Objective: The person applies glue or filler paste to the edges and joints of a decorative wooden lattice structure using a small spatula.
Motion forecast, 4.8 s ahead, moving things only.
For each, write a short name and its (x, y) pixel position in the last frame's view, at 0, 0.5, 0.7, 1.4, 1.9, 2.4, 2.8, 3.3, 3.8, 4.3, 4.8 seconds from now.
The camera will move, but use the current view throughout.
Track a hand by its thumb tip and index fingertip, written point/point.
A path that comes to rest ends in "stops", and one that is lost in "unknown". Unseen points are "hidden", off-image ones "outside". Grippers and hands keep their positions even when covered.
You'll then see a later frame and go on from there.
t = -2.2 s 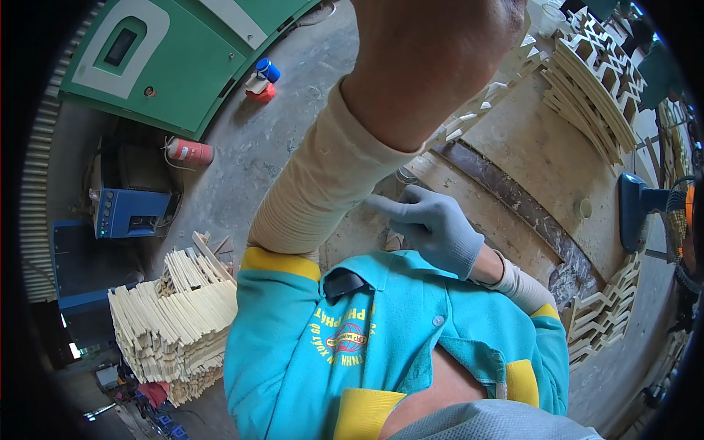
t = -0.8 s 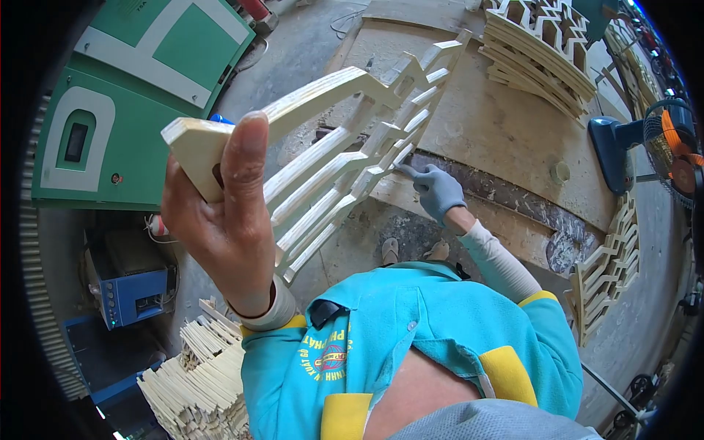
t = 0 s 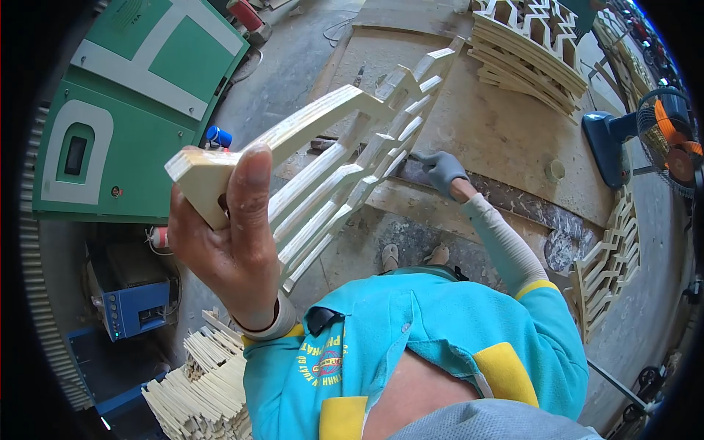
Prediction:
wooden lattice panel: (361, 152) (350, 137) (354, 129) (415, 123) (497, 152) (484, 176) (468, 147) (456, 141) (450, 134) (439, 133) (469, 134)
small metal spatula: (411, 156) (404, 164) (420, 173) (465, 215) (555, 239) (574, 204) (522, 131) (539, 124) (554, 121) (552, 117) (587, 119)
left hand: (253, 155)/(231, 160) (250, 150)/(233, 158) (244, 111)/(215, 90) outside (347, 41)/(366, 38) (349, 155)/(361, 157) (333, 135)/(344, 103) (358, 122)/(361, 113) (358, 113)/(362, 110) (330, 142)/(332, 127) (354, 144)/(351, 136)
right hand: (429, 170)/(417, 157) (425, 177)/(413, 166) (426, 178)/(422, 172) (457, 226)/(489, 197) (565, 242)/(574, 229) (584, 206)/(583, 199) (531, 132)/(531, 126) (540, 140)/(541, 114) (543, 131)/(549, 108) (543, 127)/(548, 102) (574, 132)/(585, 102)

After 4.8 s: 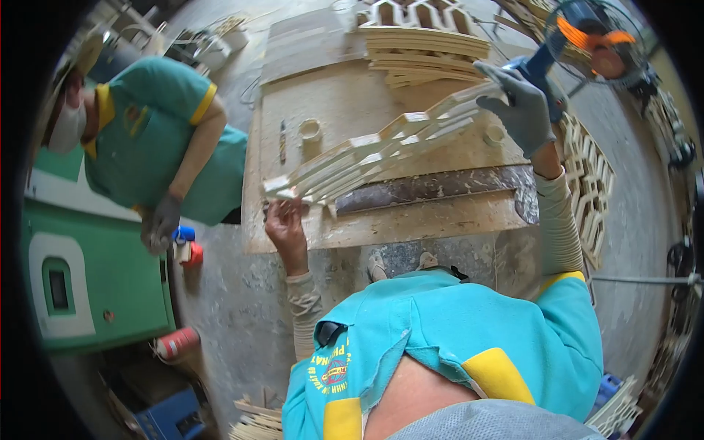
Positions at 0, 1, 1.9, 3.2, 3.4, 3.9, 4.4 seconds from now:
wooden lattice panel: (391, 146) (420, 147) (488, 171) (475, 182) (465, 181) (451, 102) (515, 128)
small metal spatula: (492, 77) (534, 122) (598, 167) (599, 157) (583, 160) (490, 211) (482, 218)
left hand: (296, 200)/(292, 194) (301, 209)/(299, 206) (341, 125)/(347, 128) (350, 150)/(362, 146) (298, 134)/(313, 126) outside (552, 52)/(482, 49)
right hand: (484, 95)/(483, 62) (513, 118)/(517, 109) (580, 153)/(571, 161) (581, 148)/(569, 152) (568, 152)/(553, 150) (504, 166)/(497, 171) (473, 208)/(460, 203)

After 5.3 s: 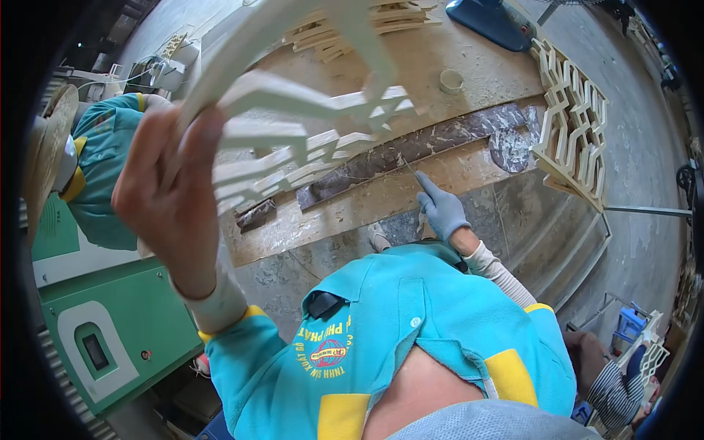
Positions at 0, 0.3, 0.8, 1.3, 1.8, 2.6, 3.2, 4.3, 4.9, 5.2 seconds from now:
wooden lattice panel: (297, 126) (263, 159) (234, 187) (249, 195) (256, 214) (254, 186) (253, 185) (239, 196) (244, 202) (244, 204)
small metal spatula: (416, 175) (382, 152) (350, 131) (338, 157) (339, 193) (466, 80) (461, 79) (315, 146) (302, 166) (308, 159)
left hand: (214, 104)/(197, 121) (134, 222)/(146, 219) (136, 272)/(146, 266) (147, 318)/(146, 298) (174, 350)/(171, 329) (154, 325)/(161, 309) (151, 315)/(149, 301) (161, 325)/(151, 309) (172, 334)/(158, 316) (173, 334)/(161, 316)
right hand: (421, 197)/(420, 172) (396, 177)/(386, 150) (374, 148)/(353, 130) (356, 179)/(342, 155) (335, 185)/(328, 196) (473, 76)/(482, 76) (460, 80)/(462, 85) (361, 155)/(321, 144) (349, 175)/(308, 165) (347, 174)/(313, 161)

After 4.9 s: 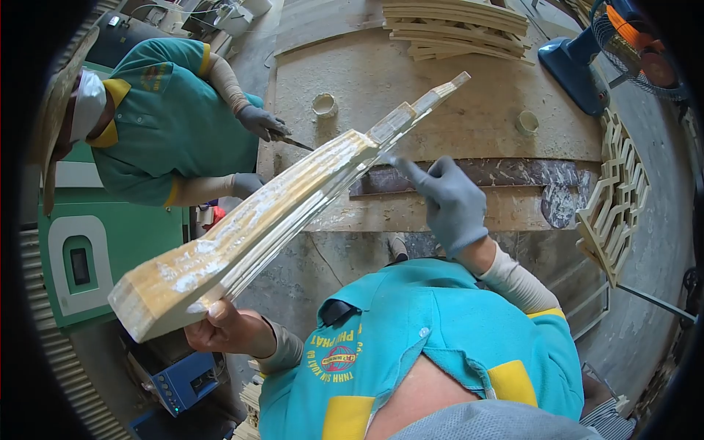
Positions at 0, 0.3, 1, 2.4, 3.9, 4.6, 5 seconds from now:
wooden lattice panel: (330, 179) (330, 180) (328, 188) (327, 196) (302, 197) (300, 200) (296, 196)
small metal spatula: (393, 161) (400, 156) (399, 160) (398, 159) (354, 192) (361, 195) (358, 182)
left hand: (203, 305)/(182, 273) (204, 305)/(186, 274) (214, 314)/(195, 283) (218, 322)/(199, 293) (220, 295)/(212, 277) (227, 289)/(218, 275) (221, 284)/(215, 271)
right hand: (434, 187)/(402, 163) (433, 184)/(408, 160) (429, 187)/(402, 160) (429, 184)/(407, 158) (401, 213)/(358, 192) (402, 213)/(366, 192) (393, 202)/(363, 182)

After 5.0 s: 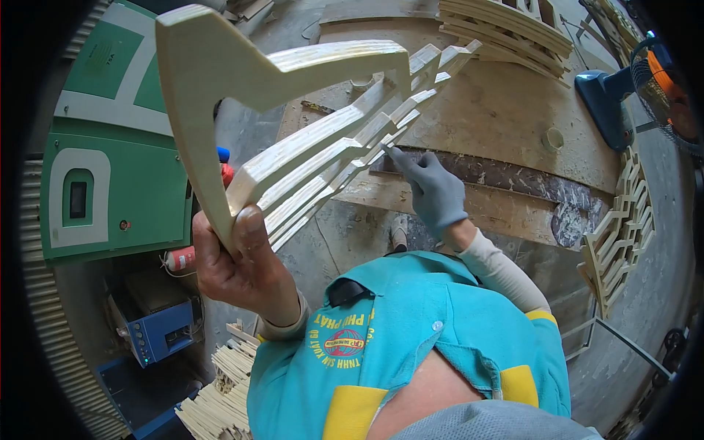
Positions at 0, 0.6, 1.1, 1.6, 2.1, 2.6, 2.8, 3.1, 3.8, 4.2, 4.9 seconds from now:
wooden lattice panel: (347, 130) (346, 123) (370, 118) (381, 107) (370, 103) (344, 117) (338, 118) (320, 123) (327, 124) stops
small metal spatula: (388, 151) (382, 161) (434, 156) (562, 142) (562, 147) (402, 152) (380, 154) (392, 146) (379, 152) (364, 162) (368, 167)
left hand: (241, 203)/(233, 193) (252, 207)/(234, 202) (230, 200)/(222, 189) (221, 187)/(203, 173) (218, 177)/(204, 170) (226, 174)/(222, 171) (227, 179)/(224, 179) (226, 181)/(224, 190) (235, 186)/(227, 192) (241, 184)/(229, 192) (243, 181)/(231, 192)
right hand: (418, 179)/(394, 152) (413, 190)/(387, 163) (450, 177)/(434, 158) (561, 139)/(574, 145) (563, 148)/(560, 153) (439, 170)/(413, 153) (423, 166)/(391, 154) (424, 161)/(396, 148) (407, 177)/(383, 158) (400, 183)/(375, 166) (401, 186)/(380, 169)

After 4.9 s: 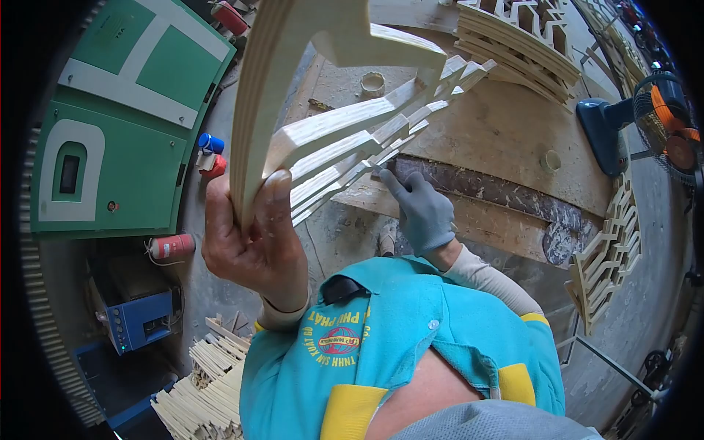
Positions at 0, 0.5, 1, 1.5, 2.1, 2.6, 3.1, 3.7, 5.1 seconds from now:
wooden lattice panel: (376, 121) (373, 120) (361, 124) (363, 123) (362, 134) (355, 135) (313, 136) (333, 139) (348, 141)
small metal spatula: (378, 170) (398, 155) (410, 146) (388, 165) (418, 175) (407, 167) (387, 184) (355, 185) (365, 183)
left hand: (276, 167)/(258, 177) (277, 169)/(257, 174) (245, 156)/(243, 165) (241, 174)/(235, 166) (229, 210)/(224, 195) (218, 204)/(215, 188) (209, 191)/(209, 179) (278, 173)/(253, 185) (301, 171)/(276, 181)
right hand: (409, 193)/(391, 174) (419, 177)/(401, 153) (427, 173)/(415, 150) (407, 181)/(394, 164) (433, 194)/(422, 175) (417, 180)/(411, 167) (409, 203)/(394, 183) (397, 200)/(365, 185) (401, 206)/(374, 187)

